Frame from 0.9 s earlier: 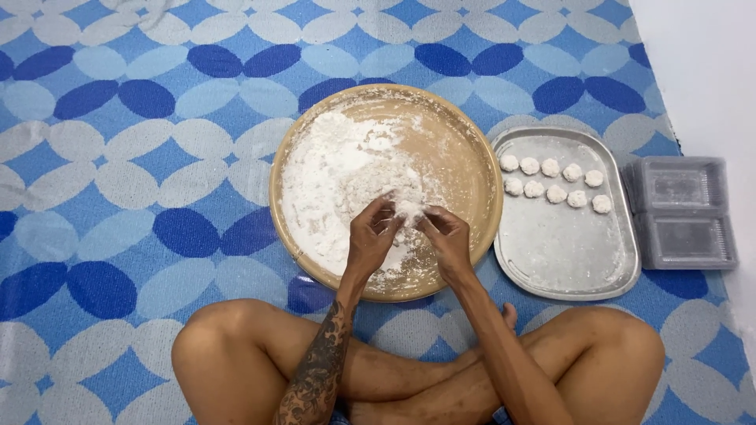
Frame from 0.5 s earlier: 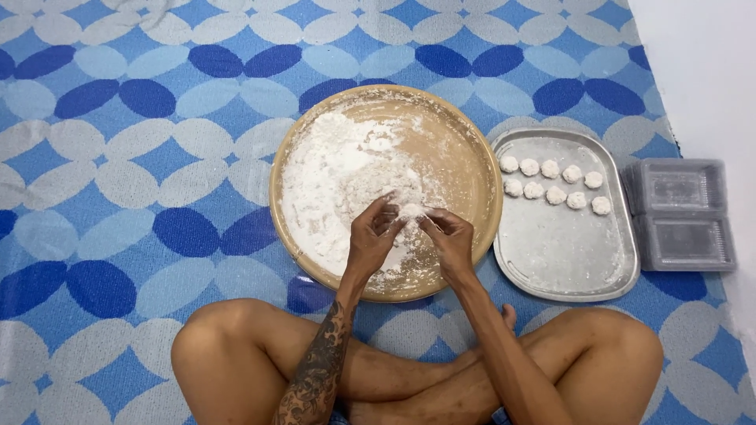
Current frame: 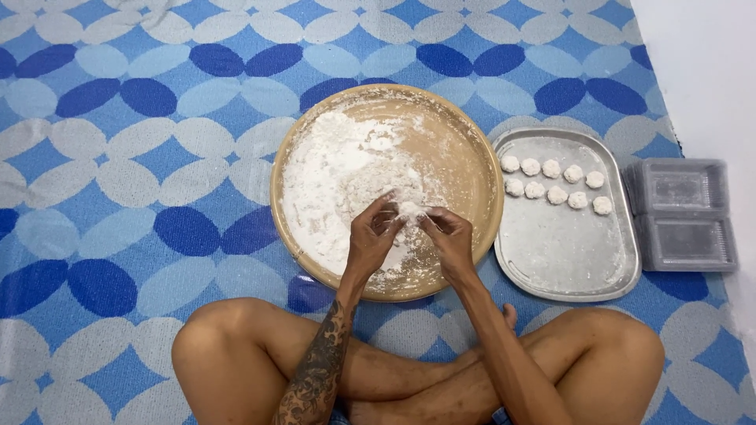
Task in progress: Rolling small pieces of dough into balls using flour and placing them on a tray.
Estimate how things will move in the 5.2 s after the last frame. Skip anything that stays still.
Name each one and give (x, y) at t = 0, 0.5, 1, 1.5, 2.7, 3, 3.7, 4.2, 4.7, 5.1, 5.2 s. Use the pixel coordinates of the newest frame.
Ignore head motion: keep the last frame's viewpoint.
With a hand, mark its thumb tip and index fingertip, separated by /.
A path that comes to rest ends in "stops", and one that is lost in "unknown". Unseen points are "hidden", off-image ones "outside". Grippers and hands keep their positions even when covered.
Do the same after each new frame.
small flour-coated dough piece: (410, 211) (408, 212) (405, 212) (408, 210) (408, 221) (408, 225) (413, 230) stops
left hand: (406, 219)/(399, 200) (409, 221)/(406, 203) (407, 218)/(401, 202) (409, 219)/(403, 206) (409, 231)/(402, 219) (407, 231)/(403, 220) (408, 237)/(404, 226) (415, 243)/(409, 231) (410, 237)/(404, 224) stops
right hand: (417, 220)/(422, 210) (415, 217)/(419, 209) (407, 227)/(413, 214) (412, 219)/(418, 210) (415, 229)/(422, 219) (411, 236)/(418, 225) (417, 237)/(424, 228) stops

